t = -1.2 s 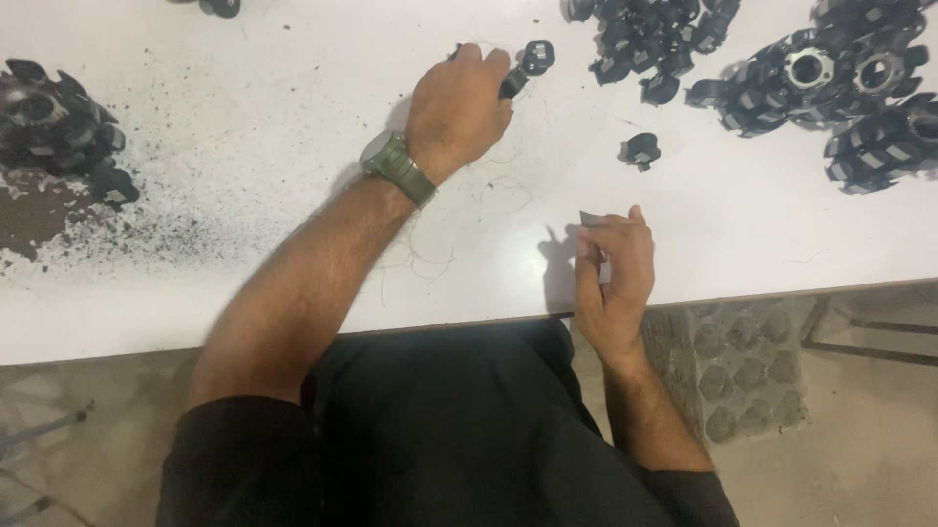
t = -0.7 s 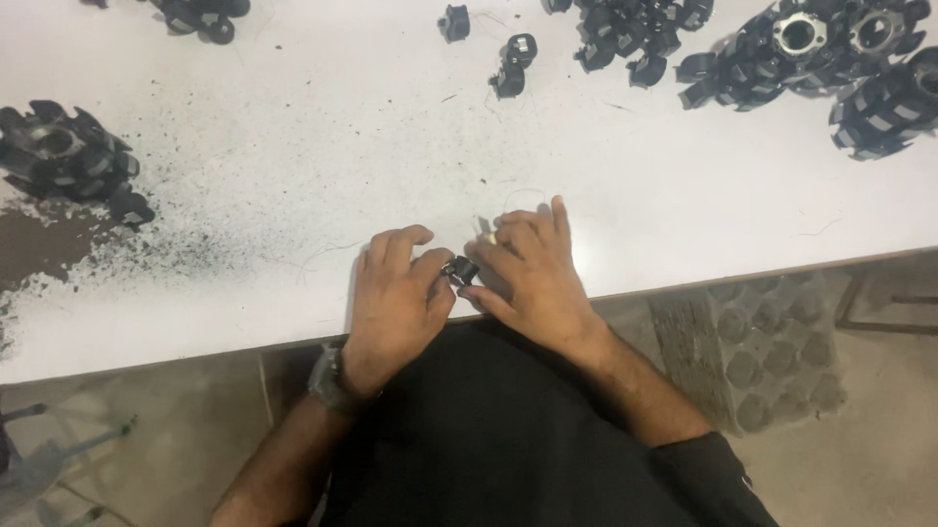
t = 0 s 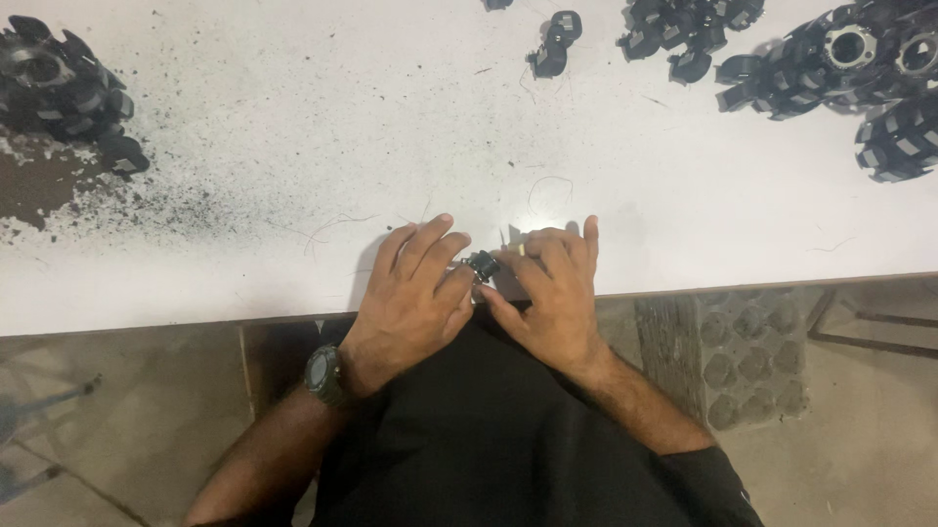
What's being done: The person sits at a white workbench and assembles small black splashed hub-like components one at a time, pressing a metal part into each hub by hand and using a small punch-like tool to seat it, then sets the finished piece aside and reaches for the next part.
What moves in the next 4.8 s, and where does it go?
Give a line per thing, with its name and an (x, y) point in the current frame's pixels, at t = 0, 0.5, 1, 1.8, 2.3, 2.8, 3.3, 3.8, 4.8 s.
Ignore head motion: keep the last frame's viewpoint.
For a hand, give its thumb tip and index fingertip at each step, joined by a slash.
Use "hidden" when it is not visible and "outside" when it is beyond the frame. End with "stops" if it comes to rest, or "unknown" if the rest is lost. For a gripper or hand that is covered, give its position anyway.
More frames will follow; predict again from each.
small metal blade tool: (516, 237) (511, 312) (504, 315) (496, 311) (496, 308) (495, 308) (495, 312) (512, 266) (498, 248)
left hand: (470, 292)/(467, 273) (469, 289)/(467, 279) (463, 293)/(458, 288) (457, 293)/(454, 284) (460, 288)/(461, 286) (461, 286)/(458, 281) (457, 289)/(461, 281) (445, 285)/(437, 267) (453, 290)/(450, 294)
right hand: (493, 292)/(503, 260) (495, 299)/(500, 290) (488, 303)/(492, 295) (484, 304)/(489, 296) (484, 302)/(491, 294) (485, 301)/(489, 294) (486, 299)/(485, 298) (504, 285)/(498, 279) (474, 299)/(489, 270)

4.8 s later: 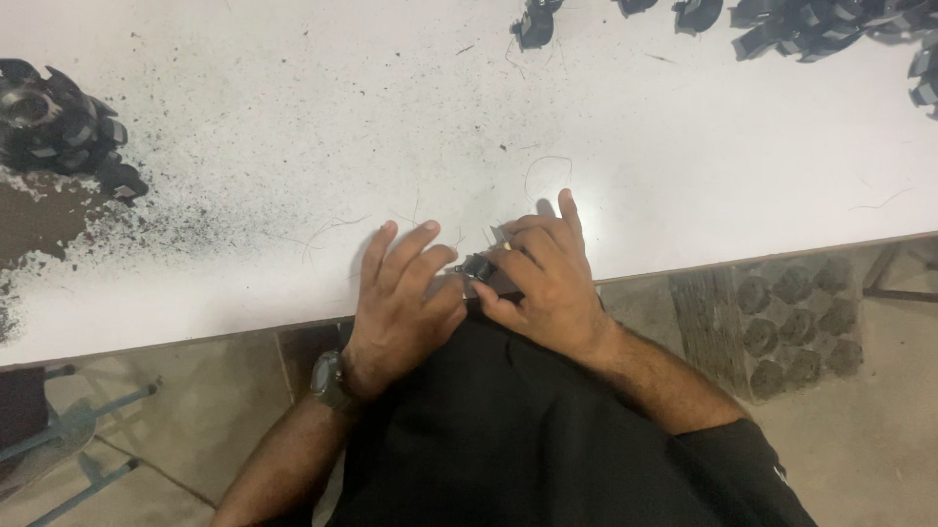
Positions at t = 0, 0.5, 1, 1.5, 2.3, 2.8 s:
small black plastic bobbin: (476, 266) (481, 267) (487, 270) (496, 264) (748, 69) (748, 69)
small metal blade tool: (500, 234) (506, 232) (510, 307) (519, 303) (581, 192) (608, 191)
small black plastic bobbin: (533, 29) (533, 29) (533, 29) (533, 29) (485, 196) outside
left hand: (456, 282)/(452, 286) (454, 278)/(453, 276) (470, 282)/(460, 287) (485, 281)/(477, 281) (481, 211)/(481, 177) outside
right hand: (480, 289)/(492, 257) (489, 290)/(494, 256) (500, 302)/(506, 292) (516, 289)/(511, 281) (586, 231)/(568, 216) (607, 219)/(593, 211)

